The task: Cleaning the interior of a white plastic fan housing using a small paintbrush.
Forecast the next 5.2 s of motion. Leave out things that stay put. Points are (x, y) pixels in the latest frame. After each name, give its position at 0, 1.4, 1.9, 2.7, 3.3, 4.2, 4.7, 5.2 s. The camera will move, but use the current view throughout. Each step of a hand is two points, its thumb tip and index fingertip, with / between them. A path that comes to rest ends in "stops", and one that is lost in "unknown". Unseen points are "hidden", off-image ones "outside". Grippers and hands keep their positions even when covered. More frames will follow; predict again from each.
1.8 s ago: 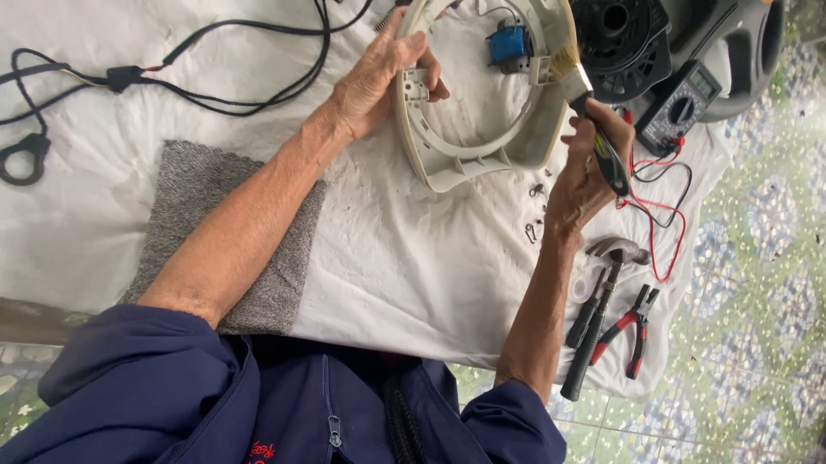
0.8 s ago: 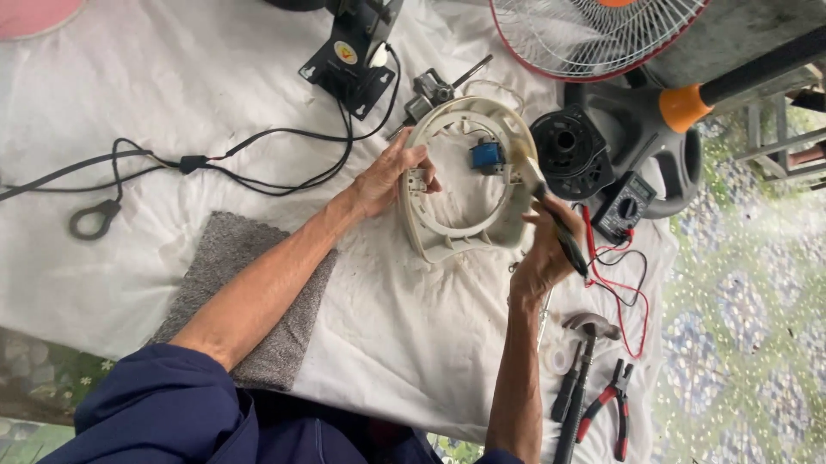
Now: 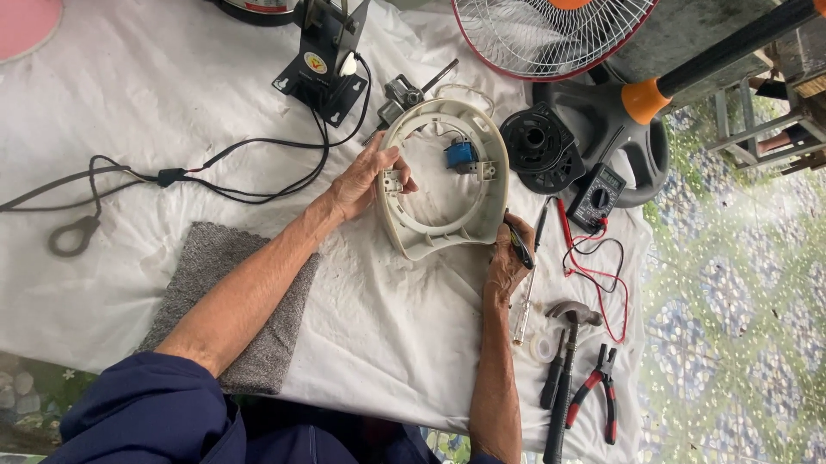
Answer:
small black-handled paintbrush: (516, 240) (516, 243) (536, 232) (441, 165) (435, 161) (456, 205) (446, 239) (449, 211)
left hand: (397, 147)/(402, 137) (398, 150)/(404, 139) (395, 153)/(402, 142) (377, 150)/(405, 152) (376, 152)/(406, 149) (381, 153)/(407, 147) (378, 151)/(403, 155) (378, 150)/(399, 155)
right hand: (501, 226)/(509, 219) (500, 226)/(508, 221) (536, 230)/(537, 218) (441, 158)/(430, 152) (434, 159)/(423, 153) (457, 204)/(448, 196) (436, 240)/(429, 235) (435, 217)/(436, 205)

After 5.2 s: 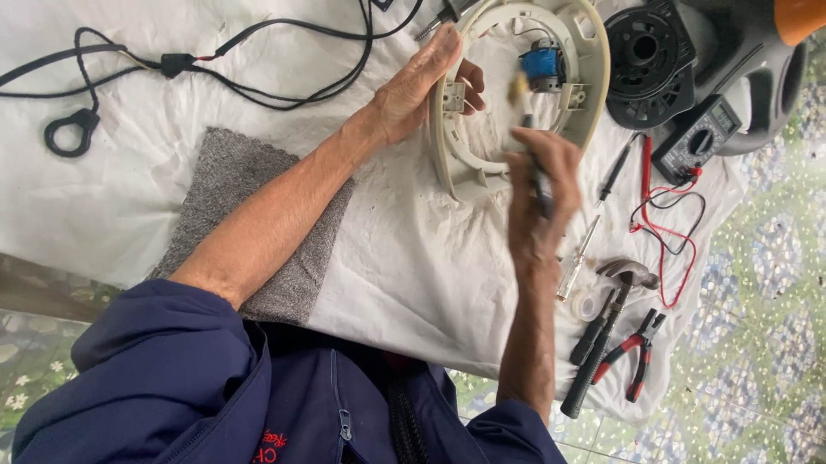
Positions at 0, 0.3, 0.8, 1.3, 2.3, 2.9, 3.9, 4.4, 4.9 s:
white plastic fan housing ring: (519, 90) (519, 91) (525, 86) (607, 84) (550, 89) (538, 103) (534, 97) stops
small black-handled paintbrush: (530, 144) (475, 144) (490, 135) (632, 116) (600, 182) (607, 185) (575, 77) (574, 77) (555, 97)
left hand: (450, 41)/(472, 50) (456, 50)/(476, 33) (426, 45)/(476, 24) (447, 64)/(481, 37) (469, 93)/(478, 48) stops
right hand: (509, 150)/(514, 133) (447, 147)/(457, 126) (453, 153)/(475, 120) (658, 190)/(650, 131) (603, 169)/(598, 149) (599, 169)/(603, 153) (561, 90)/(565, 55) (582, 80)/(562, 64) (572, 86)/(541, 84)

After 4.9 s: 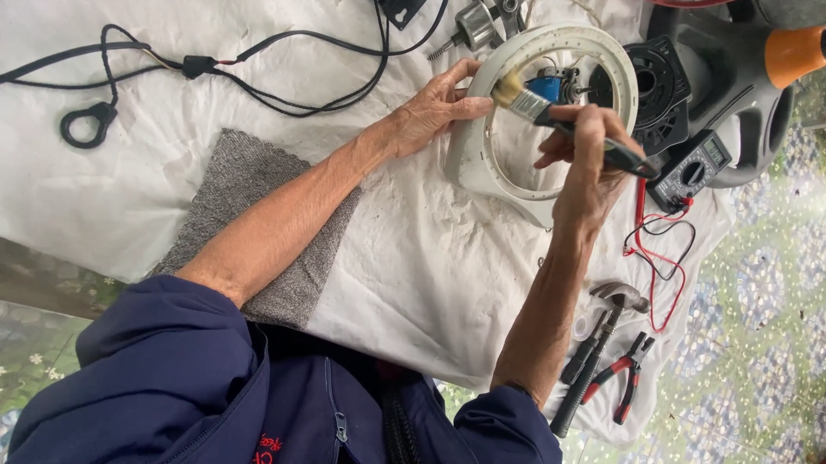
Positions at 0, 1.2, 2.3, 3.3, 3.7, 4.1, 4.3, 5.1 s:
small black-handled paintbrush: (572, 126) (560, 196) (660, 170) (584, 229) (554, 200) (534, 201) (527, 202) (521, 210)
left hand: (484, 112)/(494, 76) (482, 109)/(491, 73) (482, 109)/(493, 75) (481, 110)/(492, 76) (480, 110)/(491, 74) (480, 107)/(490, 77) (480, 103)/(493, 68) (488, 94)/(490, 69)
right hand: (590, 117)/(558, 113) (546, 186)/(535, 186) (648, 158)/(648, 153) (578, 209)/(560, 215) (554, 192)/(539, 191) (543, 194)/(527, 193) (545, 200)/(523, 196) (542, 210)/(516, 204)

